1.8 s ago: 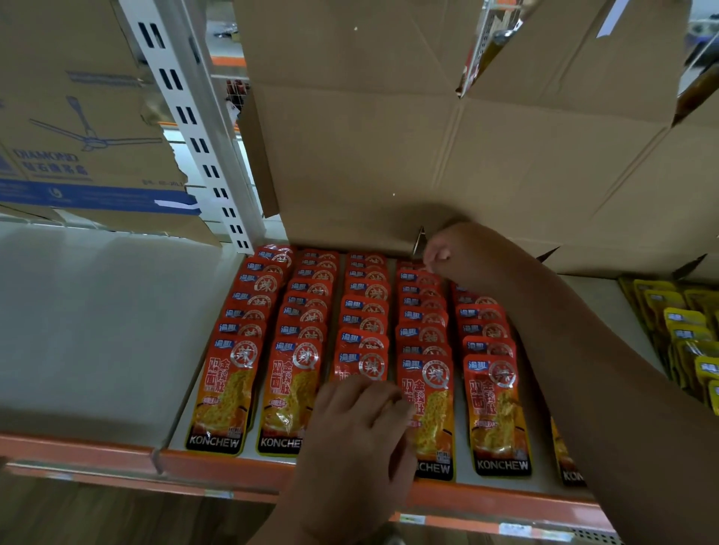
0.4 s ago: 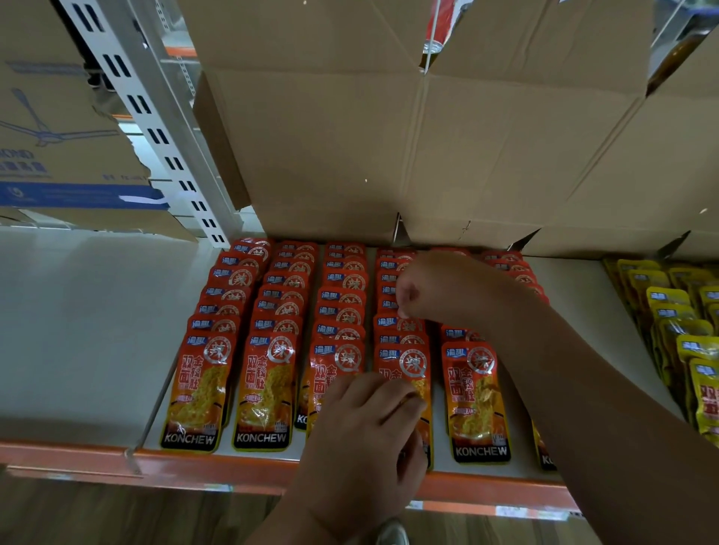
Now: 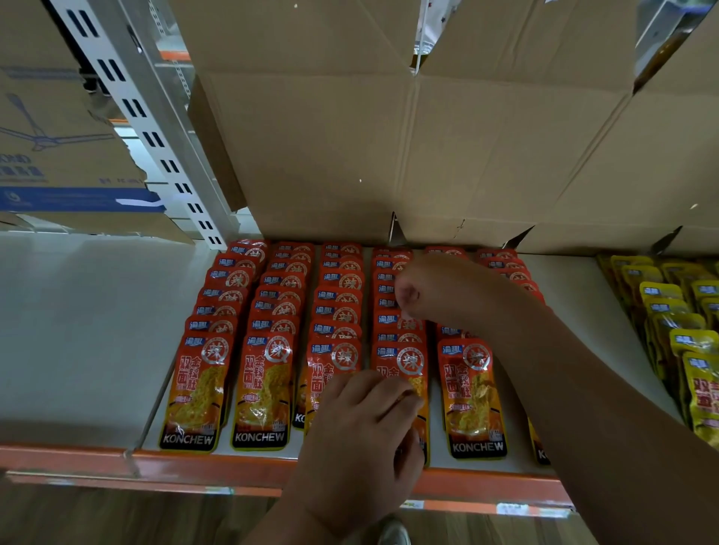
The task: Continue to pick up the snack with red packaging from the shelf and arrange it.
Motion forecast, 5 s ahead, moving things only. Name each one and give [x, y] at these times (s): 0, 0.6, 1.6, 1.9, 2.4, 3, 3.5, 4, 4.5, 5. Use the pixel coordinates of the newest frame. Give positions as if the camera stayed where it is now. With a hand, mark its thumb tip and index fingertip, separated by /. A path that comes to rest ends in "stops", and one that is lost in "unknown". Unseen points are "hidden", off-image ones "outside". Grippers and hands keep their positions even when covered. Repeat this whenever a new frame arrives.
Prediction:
left hand: [416, 439]/[419, 407] [415, 440]/[418, 406] [490, 446]/[489, 407] [489, 446]/[488, 410] [488, 446]/[490, 411] [487, 441]/[493, 409] [584, 452]/[586, 417] [577, 437]/[568, 415] [585, 440]/[572, 418] [586, 443]/[571, 419]
right hand: [404, 309]/[402, 309] [406, 306]/[407, 308] [464, 260]/[459, 258] [460, 252]/[458, 251] [457, 266]/[454, 253] [560, 268]/[549, 266] [565, 270]/[555, 272] [515, 248]/[513, 261] [514, 273]/[513, 281] [510, 278]/[503, 282]

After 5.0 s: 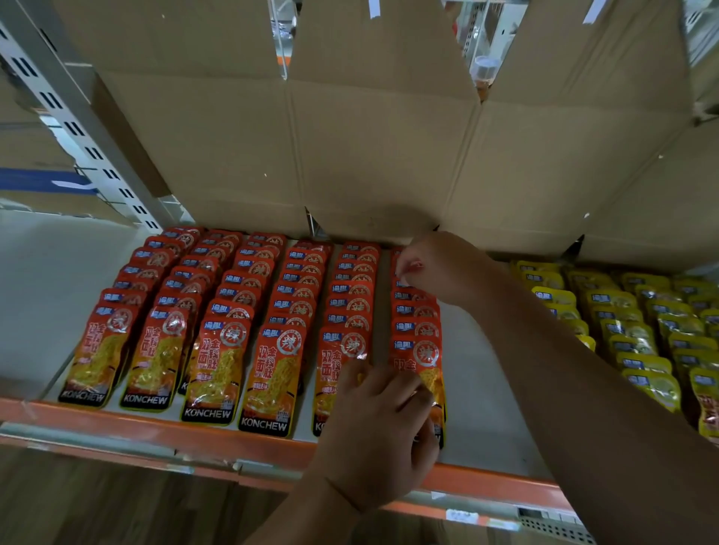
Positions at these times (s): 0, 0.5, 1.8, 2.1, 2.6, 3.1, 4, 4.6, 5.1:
left hand: [432, 428]/[428, 407] [434, 430]/[429, 406] [432, 428]/[429, 403] [427, 429]/[434, 403] [594, 459]/[598, 418] [604, 440]/[598, 410] [605, 441]/[600, 415] stops
right hand: [404, 274]/[400, 278] [403, 283]/[404, 288] [451, 292]/[468, 301] [554, 358]/[551, 356] [653, 388]/[645, 362] [603, 298]/[590, 289] [558, 290]/[546, 294] [660, 310]/[649, 305] outside/[717, 360]

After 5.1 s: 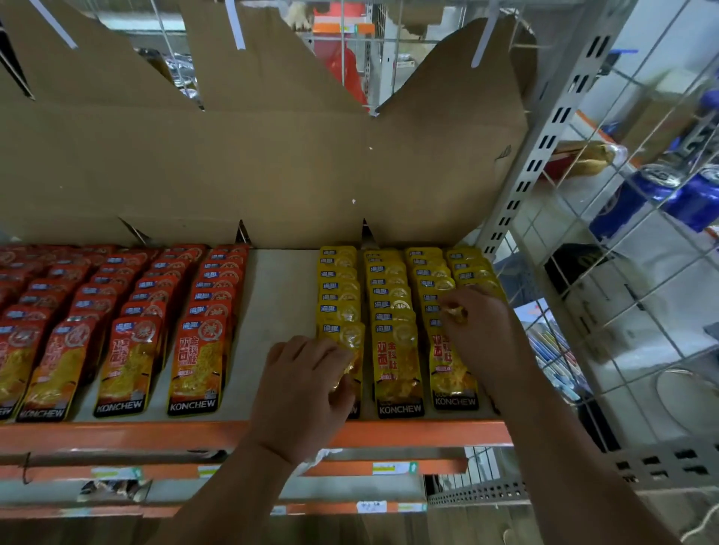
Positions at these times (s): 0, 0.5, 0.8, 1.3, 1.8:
left hand: [343, 379]/[347, 361] [345, 376]/[341, 341] [344, 374]/[337, 343] stops
right hand: [448, 316]/[442, 305] [462, 356]/[465, 335] [460, 361]/[465, 339] [450, 372]/[457, 344] [447, 376]/[448, 352]

